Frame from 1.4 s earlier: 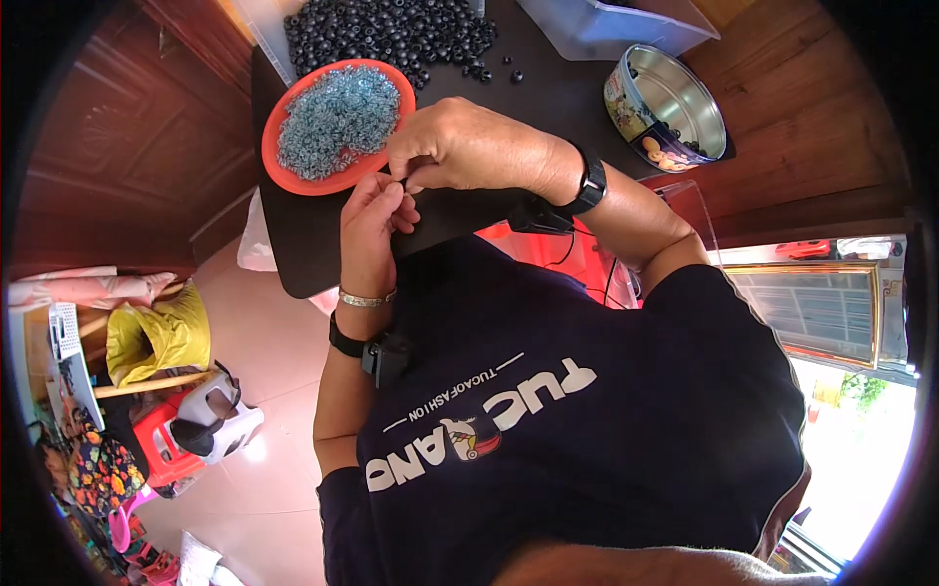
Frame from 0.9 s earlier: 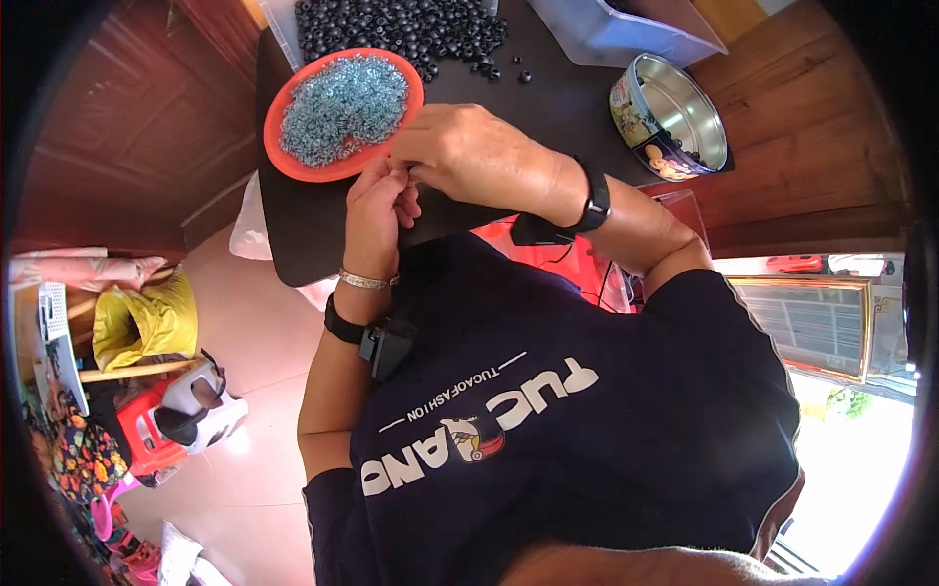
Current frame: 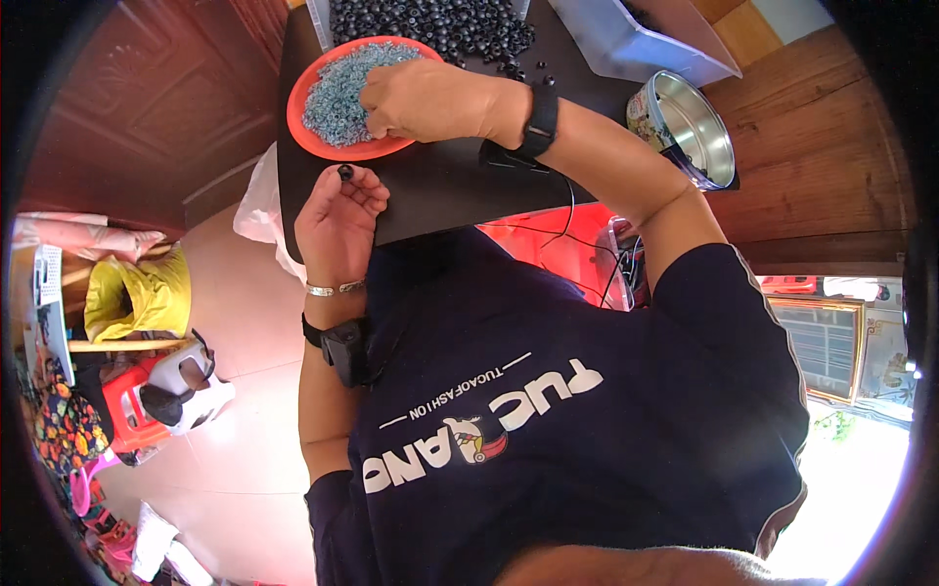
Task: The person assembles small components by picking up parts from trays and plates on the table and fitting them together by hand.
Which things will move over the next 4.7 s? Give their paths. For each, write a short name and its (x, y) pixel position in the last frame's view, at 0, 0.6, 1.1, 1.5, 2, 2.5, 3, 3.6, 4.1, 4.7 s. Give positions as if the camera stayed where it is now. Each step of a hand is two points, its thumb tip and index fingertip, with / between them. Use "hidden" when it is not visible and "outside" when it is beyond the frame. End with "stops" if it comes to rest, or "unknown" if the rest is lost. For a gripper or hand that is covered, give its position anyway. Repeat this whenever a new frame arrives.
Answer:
black round bead: (345, 173) (348, 172) (395, 129) (410, 133) (410, 138) (377, 154) (357, 169) (355, 166) (354, 163) (391, 145)
small translucent blue part: hidden (358, 111) (389, 110) (405, 120) (408, 127) hidden hidden hidden hidden hidden
left hand: (329, 175)/(349, 172) (331, 172)/(353, 171) (375, 133)/(405, 132) (389, 135)/(416, 134) (392, 139)/(419, 135) (361, 151)/(387, 150) (340, 171)/(360, 168) (361, 134)/(365, 141) (340, 161)/(359, 160) (371, 145)/(397, 148)
right hand: (394, 129)/(389, 131) (377, 117)/(369, 115) (401, 109)/(387, 109) (419, 122)/(405, 120) (423, 134)/(414, 130) (480, 119)/(482, 38) outside unknown

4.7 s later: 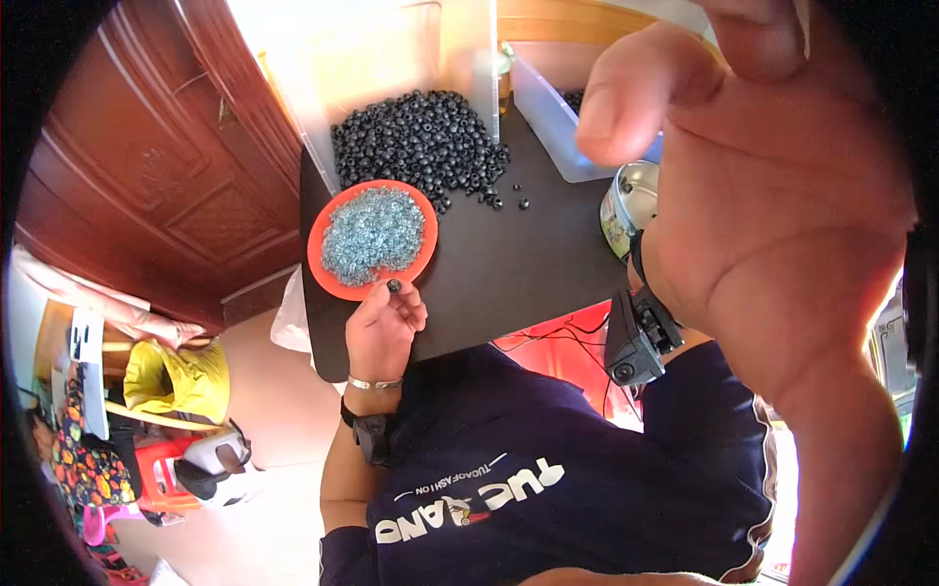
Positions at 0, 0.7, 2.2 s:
black round bead: (393, 286) (385, 299) (430, 187)
left hand: (378, 286)/(398, 288) (370, 298)/(388, 300) (416, 185)/(437, 192)
right hand: (547, 50)/(559, 4) (600, 79)/(604, 47) (455, 168)/(447, 160)

